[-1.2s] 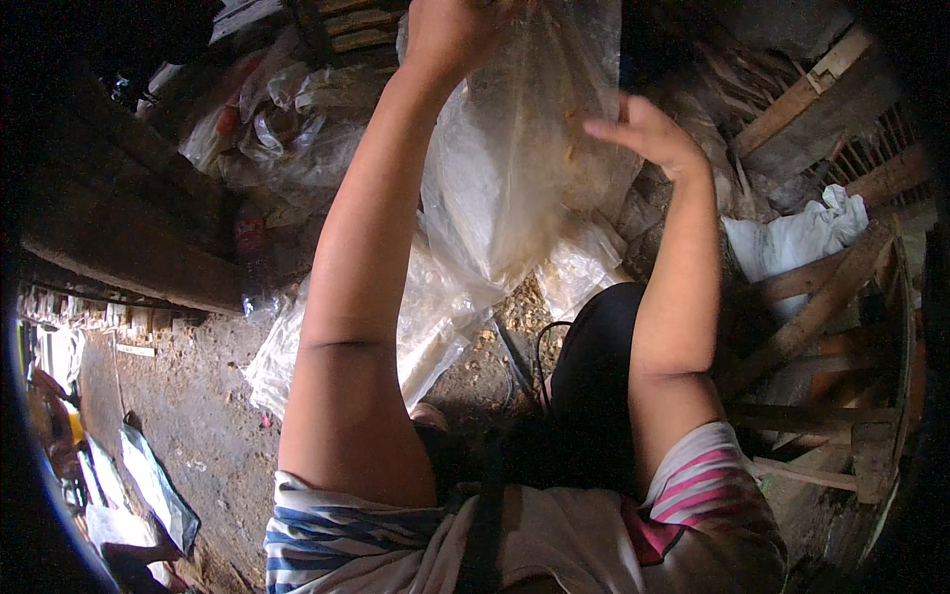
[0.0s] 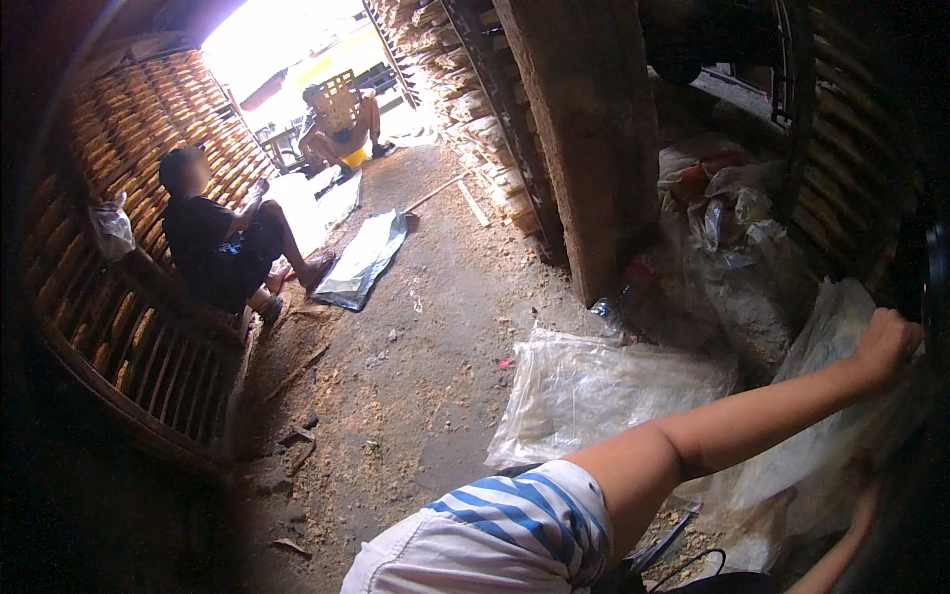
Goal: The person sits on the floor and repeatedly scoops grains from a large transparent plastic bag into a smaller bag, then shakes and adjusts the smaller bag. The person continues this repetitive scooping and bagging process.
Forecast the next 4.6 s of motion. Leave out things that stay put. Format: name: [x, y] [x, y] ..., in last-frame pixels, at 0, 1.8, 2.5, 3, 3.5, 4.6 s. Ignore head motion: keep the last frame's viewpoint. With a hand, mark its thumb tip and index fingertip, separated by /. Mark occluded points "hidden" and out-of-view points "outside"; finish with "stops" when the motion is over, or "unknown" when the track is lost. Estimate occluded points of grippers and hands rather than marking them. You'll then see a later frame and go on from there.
large clear plastic bag: [816, 408] [801, 473] [799, 475] [778, 460] [757, 401] [617, 390]
left hand: [912, 351]/[906, 347] [828, 482]/[844, 455] [858, 427]/[859, 419] [843, 402]/[848, 384] [807, 325]/[820, 299] [512, 441]/[530, 430]
right hand: [874, 457]/[884, 455] [859, 505]/[858, 506] unknown

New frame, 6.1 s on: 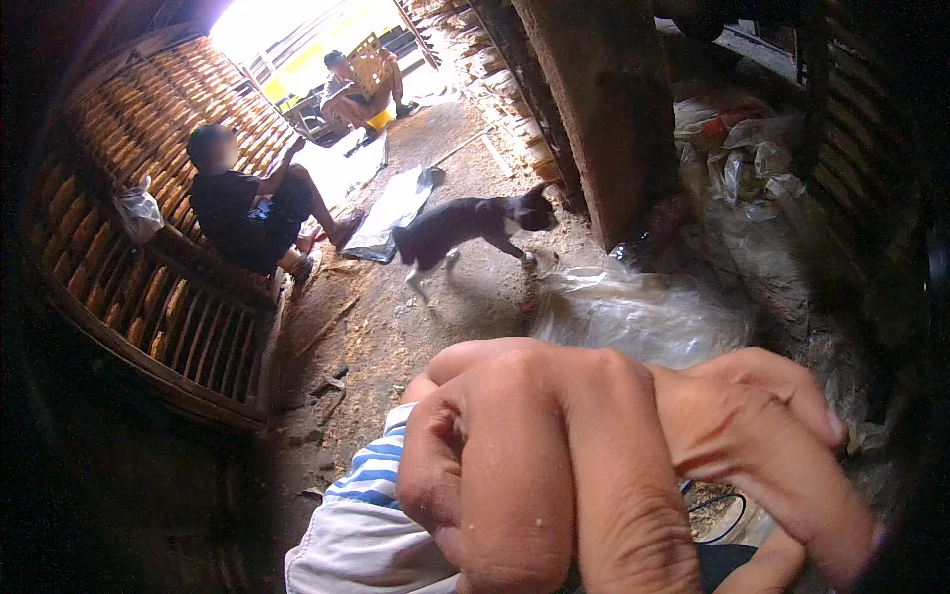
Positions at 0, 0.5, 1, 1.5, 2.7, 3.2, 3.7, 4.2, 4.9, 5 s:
clear plastic bag with crumbs: hidden hidden [822, 457] [809, 493] [824, 474] [849, 436] [852, 410] [829, 445] [851, 432] [844, 431]
left hand: [607, 558]/[621, 567] [758, 492]/[745, 494] [846, 420]/[843, 421] [784, 378]/[805, 356] [770, 384]/[777, 385] [874, 359]/[890, 303] [883, 348]/[884, 349] [875, 377]/[874, 377] [903, 411]/[916, 364] [899, 411]/[909, 366]
right hand: [833, 436]/[834, 431] [854, 442]/[855, 435] [877, 416]/[880, 412] [847, 481]/[848, 477] [876, 440]/[876, 438] [899, 362]/[903, 367] [894, 384]/[898, 391] [917, 389]/[913, 388] unknown

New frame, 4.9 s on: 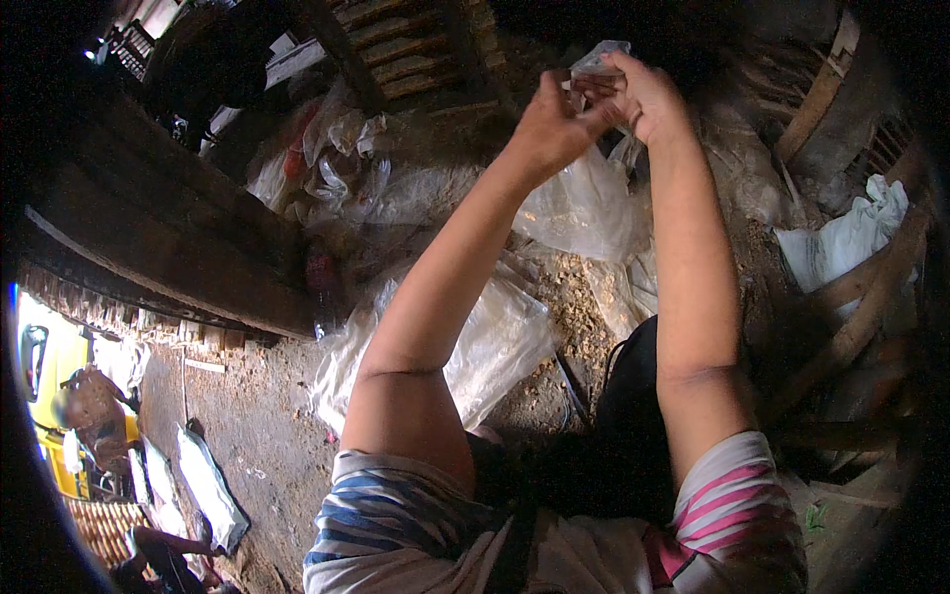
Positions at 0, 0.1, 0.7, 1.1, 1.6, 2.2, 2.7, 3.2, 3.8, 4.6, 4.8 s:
clear plastic bag with crumbs: [582, 186] [576, 194] [523, 139] [528, 191] [512, 194] [541, 184] [533, 189] [519, 158] [526, 190] [538, 163] [527, 181]
left hand: [598, 113]/[564, 81] [595, 119]/[561, 91] [496, 66]/[504, 65] [507, 80]/[514, 75] [512, 103]/[521, 93] [518, 92]/[511, 90] [524, 94]/[527, 90] [474, 83]/[464, 69] [543, 108]/[531, 100] [508, 82]/[501, 79] [529, 89]/[523, 87]
right hand: [603, 53]/[595, 64] [596, 52]/[585, 60] [607, 7]/outside [516, 100]/[504, 67] [525, 97]/[534, 43] [612, 116]/[602, 89] [610, 131]/[607, 115] [602, 70]/[604, 71] [578, 100]/[568, 70] [604, 99]/[599, 83] [593, 91]/[585, 75]

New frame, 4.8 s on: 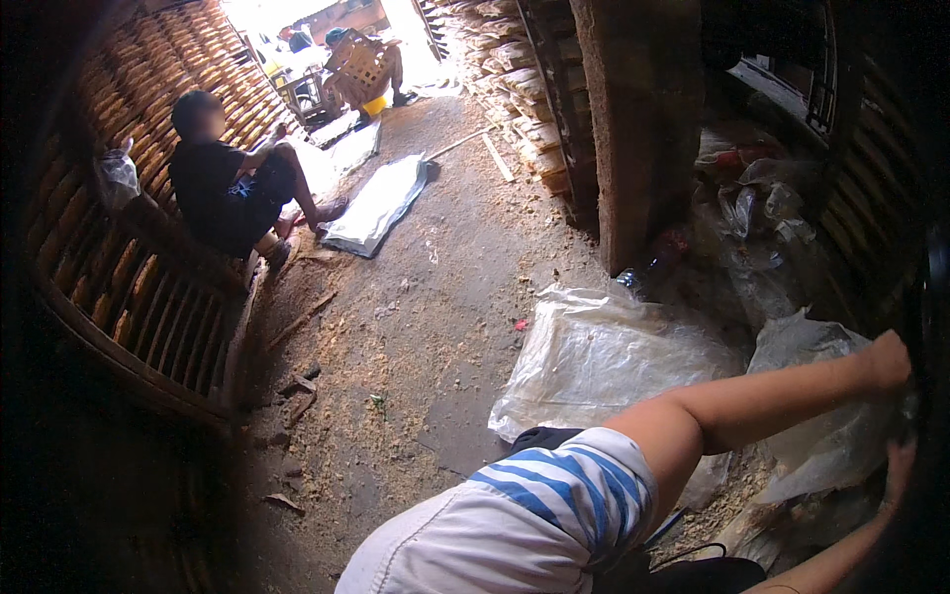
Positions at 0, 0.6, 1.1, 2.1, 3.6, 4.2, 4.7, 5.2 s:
clear plastic bag with crumbs: [824, 416] [839, 396] [854, 362] [861, 389] [847, 390] [845, 392] [841, 383] [844, 374]
left hand: [892, 381]/[892, 374] [904, 319]/[901, 313] [886, 259]/[884, 253] [902, 266]/[897, 228] [914, 294]/[924, 267] unknown
right hand: [898, 433]/[906, 415] [890, 451]/[895, 438] [895, 439]/[907, 424] [902, 452]/[906, 441] [858, 436]/[862, 434] [852, 449]/[854, 455] [845, 448]/[844, 450] [844, 490]/[848, 484]

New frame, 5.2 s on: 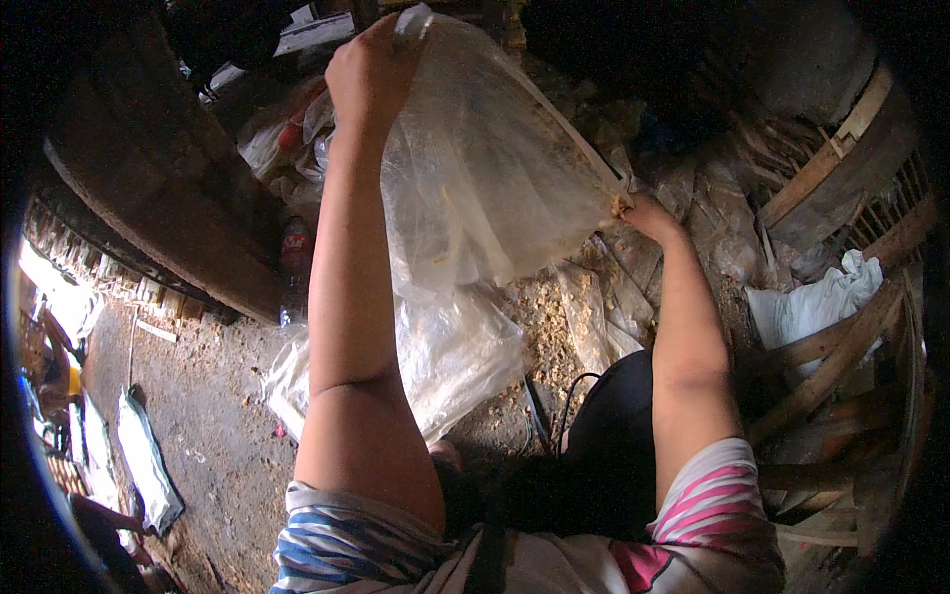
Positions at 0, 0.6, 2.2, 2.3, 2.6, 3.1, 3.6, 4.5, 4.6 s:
clear plastic bag with crumbs: [490, 171] [551, 274] [552, 261] [553, 260] [567, 262] [558, 253] [576, 229] [569, 194] [580, 190]
left hand: [427, 34]/[399, 22] [559, 214]/[557, 179] [588, 198]/[570, 183] [589, 195]/[569, 181] [590, 180]/[576, 178] [591, 162]/[579, 163] [632, 150]/[619, 134] [576, 77]/[557, 67] [570, 63]/[559, 63]
right hand: [618, 211]/[618, 204] [623, 197]/[621, 195] [646, 198]/[649, 204] [647, 198]/[652, 204] [652, 193]/[658, 197] [627, 199]/[632, 192] [633, 148]/[635, 123] [676, 192]/[680, 188] [673, 189]/[676, 183]

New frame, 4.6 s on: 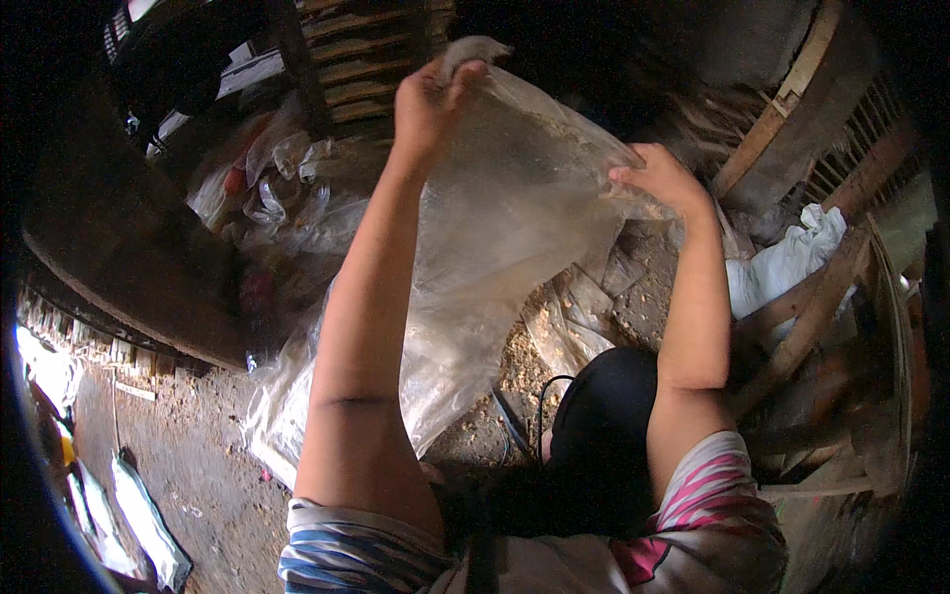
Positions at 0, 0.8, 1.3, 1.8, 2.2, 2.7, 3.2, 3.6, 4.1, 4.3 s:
clear plastic bag with crumbs: [512, 193] [539, 248] [538, 260] [543, 267] [545, 266] [532, 268] [544, 249] [542, 252] [542, 247] [541, 256]
left hand: [481, 68]/[474, 69] [574, 174]/[562, 151] [577, 181]/[570, 156] [594, 179]/[579, 159] [595, 168]/[583, 150] [588, 153]/[583, 151] [568, 110]/[554, 143] [597, 130]/[584, 99] [589, 105]/[586, 126] [592, 117]/[584, 130]
right hand: [610, 177]/[614, 170] [632, 179]/[636, 171] [611, 194]/[605, 192] [601, 195]/[600, 179] [595, 176]/[591, 155] [609, 170]/[607, 166] [644, 134]/[637, 105] [600, 125]/[601, 88] [604, 132]/[610, 65] [606, 121]/[603, 93]

